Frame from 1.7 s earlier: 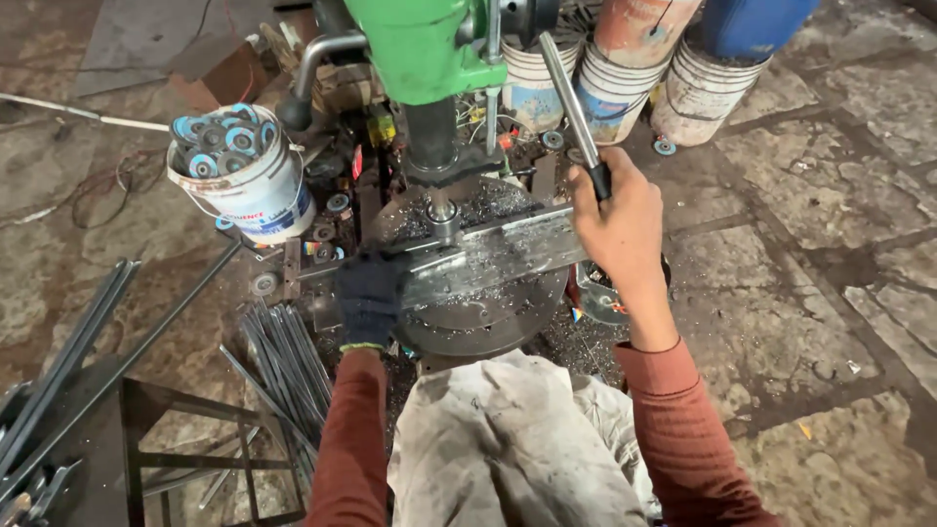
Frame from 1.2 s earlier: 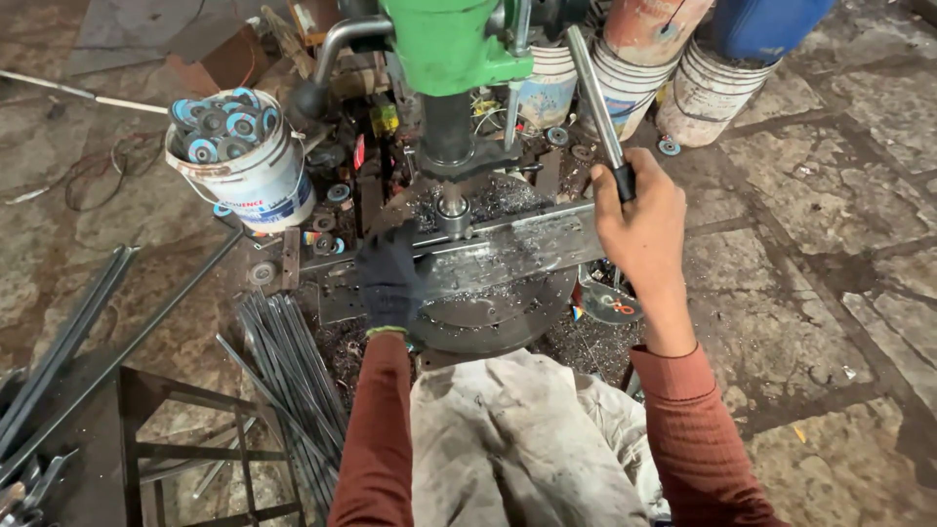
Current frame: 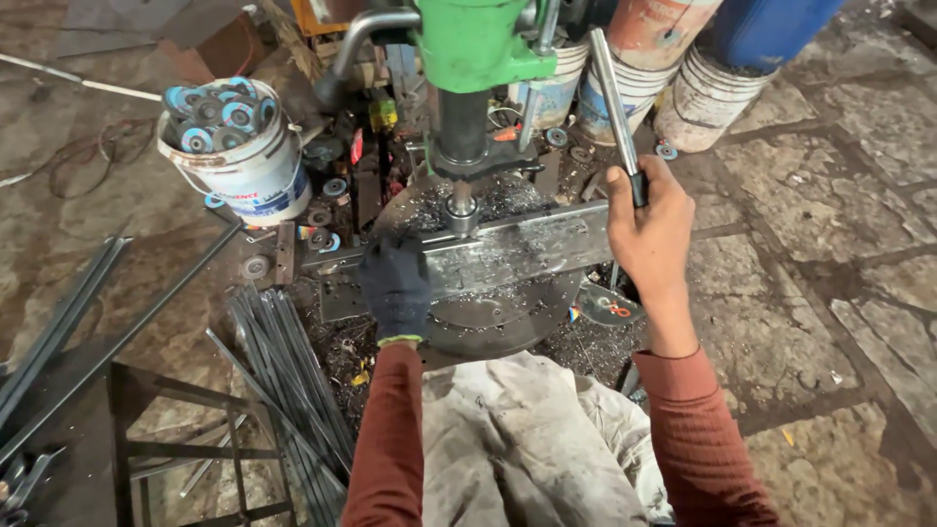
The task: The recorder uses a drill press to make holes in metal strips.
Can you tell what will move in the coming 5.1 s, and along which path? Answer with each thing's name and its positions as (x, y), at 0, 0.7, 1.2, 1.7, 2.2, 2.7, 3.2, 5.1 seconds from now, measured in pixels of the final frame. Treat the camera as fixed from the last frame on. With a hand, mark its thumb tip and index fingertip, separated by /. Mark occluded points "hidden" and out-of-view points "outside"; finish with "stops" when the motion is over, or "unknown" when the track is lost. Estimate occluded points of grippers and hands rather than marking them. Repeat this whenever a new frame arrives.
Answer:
drill press feed lever: (618, 114) (616, 115) (601, 114) (628, 109) (637, 112) (626, 116) (596, 95) hidden
short metal strip: (435, 240) (439, 240) (436, 242) (449, 260) (441, 263) (442, 247) (442, 242) hidden
left hand: (422, 258)/(410, 241) (430, 256)/(412, 250) (429, 254)/(420, 238) (434, 267)/(424, 254) (434, 259)/(426, 253) (436, 256)/(424, 233) (434, 258)/(430, 245) outside
right hand: (616, 167)/(626, 179) (610, 168)/(616, 179) (595, 165)/(603, 169) (629, 166)/(637, 173) (636, 168)/(646, 169) (626, 172)/(634, 178) (584, 145)/(591, 151) unknown

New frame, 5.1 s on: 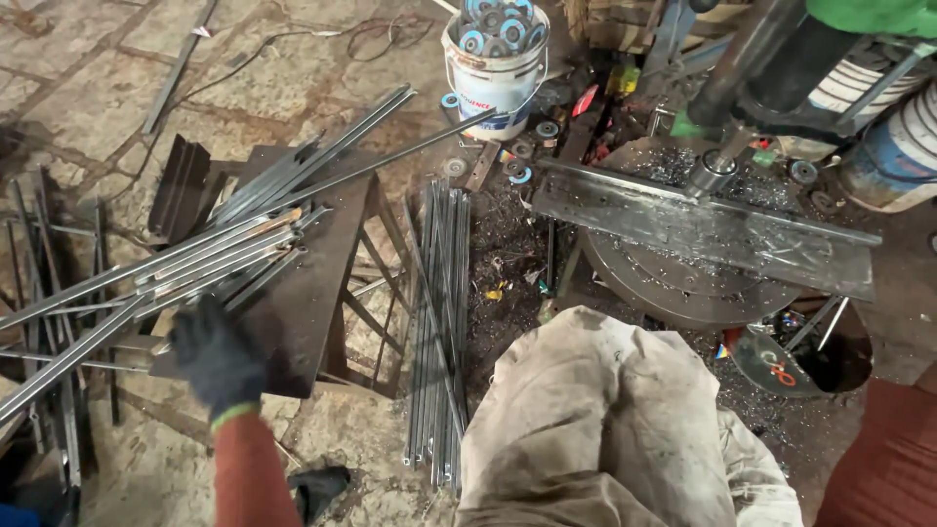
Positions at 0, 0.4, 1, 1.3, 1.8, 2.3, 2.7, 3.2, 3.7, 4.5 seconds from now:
drill press feed lever: hidden outside outside outside (914, 137) (908, 102) outside outside outside (901, 119)
short metal strip: hidden (290, 292) (626, 207) (633, 207) (626, 206) (632, 202) (624, 212) (652, 217) (676, 219) (694, 223)
left hand: (242, 327)/(205, 300) (291, 314)/(275, 315) (590, 209)/(596, 202) (607, 203)/(616, 189) (603, 207)/(610, 197) (608, 199)/(602, 193) (599, 212)/(603, 192) (641, 221)/(638, 206) (649, 218)/(652, 204) (653, 224)/(656, 212)

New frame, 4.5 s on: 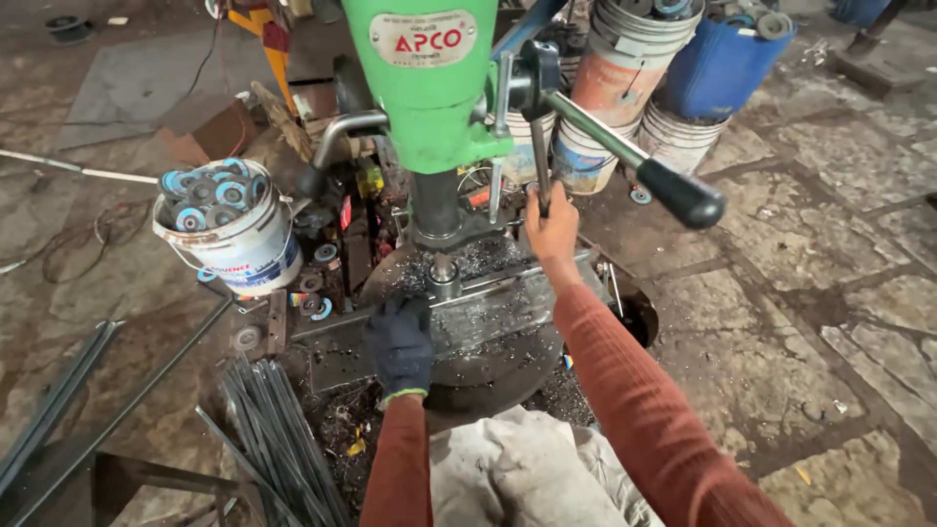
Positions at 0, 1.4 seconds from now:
drill press feed lever: (540, 158) (558, 184)
short metal strip: (461, 296) (430, 326)
left hand: (430, 316)/(427, 303) (392, 334)/(383, 327)
right hand: (537, 193)/(548, 205) (558, 226)/(570, 228)

